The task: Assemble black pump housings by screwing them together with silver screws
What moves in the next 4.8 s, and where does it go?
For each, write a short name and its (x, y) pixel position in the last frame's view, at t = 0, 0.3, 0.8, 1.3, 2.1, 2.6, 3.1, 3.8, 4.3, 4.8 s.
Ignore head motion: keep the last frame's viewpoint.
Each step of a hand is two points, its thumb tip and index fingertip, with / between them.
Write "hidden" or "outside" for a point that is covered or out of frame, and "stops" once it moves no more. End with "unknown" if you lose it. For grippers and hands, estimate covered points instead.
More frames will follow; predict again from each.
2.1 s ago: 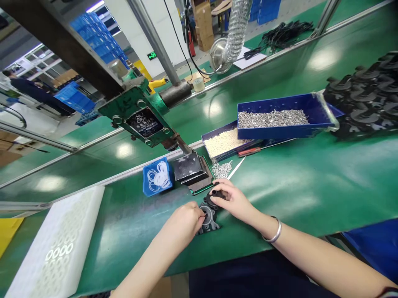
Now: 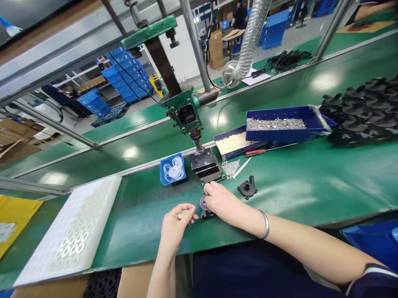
cylindrical rotor with white top: (183, 214) (197, 229) (196, 228) (193, 230) (190, 223) (199, 225) (199, 224) (211, 249) hidden hidden
thin white shaft pin: hidden hidden hidden (194, 217) (203, 220) (216, 222) (216, 218) (227, 205) (236, 205) (235, 206)
left hand: (195, 208)/(194, 210) (197, 212)/(198, 213) (193, 208)/(197, 212) (188, 209)/(193, 219) (198, 215)/(199, 223) (213, 219)/(212, 227) (211, 219)/(214, 218) (225, 246)/(224, 245) (233, 255)/(235, 256) unknown
right hand: (205, 202)/(211, 205) (205, 202)/(209, 205) (200, 199)/(201, 201) (194, 219)/(197, 219) (205, 223)/(210, 233) (218, 225)/(221, 234) (222, 220)/(221, 228) (231, 209)/(229, 215) (239, 209)/(237, 215) (239, 211)/(237, 215)

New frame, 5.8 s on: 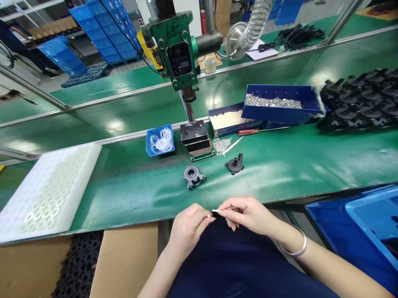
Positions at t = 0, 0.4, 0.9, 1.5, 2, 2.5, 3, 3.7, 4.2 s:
cylindrical rotor with white top: hidden hidden hidden (184, 171) (191, 168) (201, 171) stops
thin white shaft pin: (215, 211) (212, 213) (213, 210) (227, 165) (226, 161) (236, 163) (239, 164) (235, 166) (234, 167)
left hand: (211, 218)/(213, 218) (211, 214)/(212, 214) (211, 211)/(209, 211) (179, 167)/(183, 158) (190, 164)/(191, 156) (194, 174)/(190, 160) (179, 166)/(180, 149) (182, 171)/(184, 151) (183, 170)/(183, 149)
right hand: (220, 214)/(220, 218) (218, 216)/(214, 217) (218, 211)/(222, 218) (229, 168)/(227, 173) (232, 162)/(228, 166) (240, 166)/(239, 172) (243, 167)/(240, 172) (239, 167)/(236, 173) (238, 169)/(234, 175)

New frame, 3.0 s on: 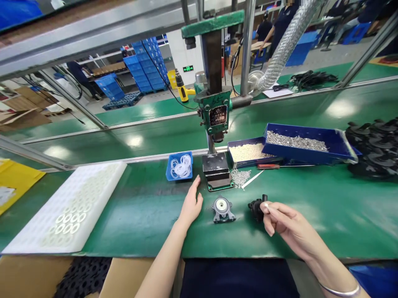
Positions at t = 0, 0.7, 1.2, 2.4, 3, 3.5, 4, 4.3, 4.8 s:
black pump cover with spout: (257, 209) (257, 209) (257, 209) (257, 209) (257, 209) (257, 209) (235, 211) (225, 214) (214, 212)
thin white shaft pin: (264, 205) (260, 206) (259, 208) (260, 208) (265, 203) (269, 199) (253, 205) (257, 204) (235, 223)
left hand: (198, 194)/(200, 177) (199, 200)/(204, 180) (201, 199)/(203, 178) (188, 167)/(193, 159) (203, 146)/(204, 137) (179, 156)/(176, 151) (248, 245)/(242, 197) (236, 231)/(228, 207) (200, 199)/(210, 197)

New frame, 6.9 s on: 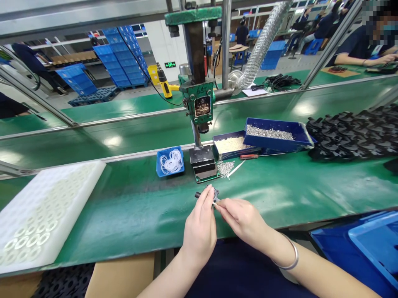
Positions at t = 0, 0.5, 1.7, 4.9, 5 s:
black pump cover with spout: (201, 196) hidden (211, 195) stops
black pump housing base: (215, 195) (215, 195) (205, 202) (215, 204) (215, 204)
right hand: (221, 209)/(221, 217) (229, 219)/(217, 206) (210, 192)/(207, 187) (258, 132)/(260, 130) (259, 132)/(261, 131)

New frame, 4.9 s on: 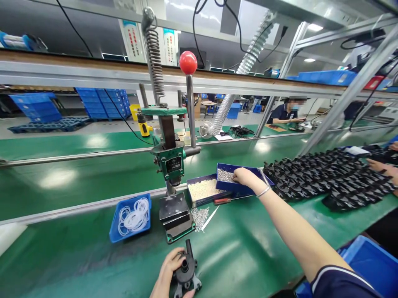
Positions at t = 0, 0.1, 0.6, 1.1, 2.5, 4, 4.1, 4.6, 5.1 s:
black pump housing base: (187, 283) (187, 283) (193, 281) (195, 283) (196, 283) (192, 282) stops
small silver screw: hidden hidden hidden hidden hidden (227, 170) (216, 186) (180, 249) (177, 257)
left hand: (189, 283)/(185, 263) (188, 281)/(185, 263) (190, 285)/(188, 260) (194, 290)/(189, 261) (194, 289)/(189, 260) (189, 285)/(186, 258) (189, 280)/(185, 255) (178, 265)/(186, 256) (171, 295)/(185, 273)
right hand: (229, 178)/(231, 175) (230, 177)/(232, 176) (214, 201)/(214, 205) (201, 260)/(197, 263) (219, 229)/(209, 225) (225, 170)/(230, 175) (217, 185)/(222, 191) (180, 253)/(188, 254) (179, 260)/(189, 264)

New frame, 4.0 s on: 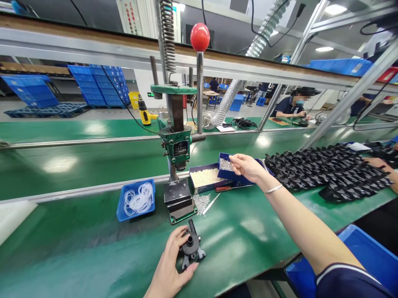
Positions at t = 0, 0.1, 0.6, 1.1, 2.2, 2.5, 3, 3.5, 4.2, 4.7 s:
small silver screw: (231, 158) (220, 173) (185, 227) (183, 232) (180, 229) (185, 227) (186, 230) (187, 232) hidden hidden
left hand: (191, 259)/(189, 236) (191, 255)/(188, 233) (183, 240)/(190, 233) (177, 263)/(190, 246) (176, 247)/(182, 239) (177, 245)/(178, 247) (179, 251)/(183, 252) (178, 250)/(182, 252) (189, 264)/(185, 236) (181, 242)/(189, 233)
right hand: (229, 158)/(233, 164) (220, 171)/(225, 178) (186, 229)/(193, 231) (185, 234)/(194, 239) (179, 225)/(184, 234) (189, 227)/(190, 233) (190, 230)/(191, 237) (191, 232)/(192, 234) (202, 218)/(190, 212) (240, 169)/(244, 172)

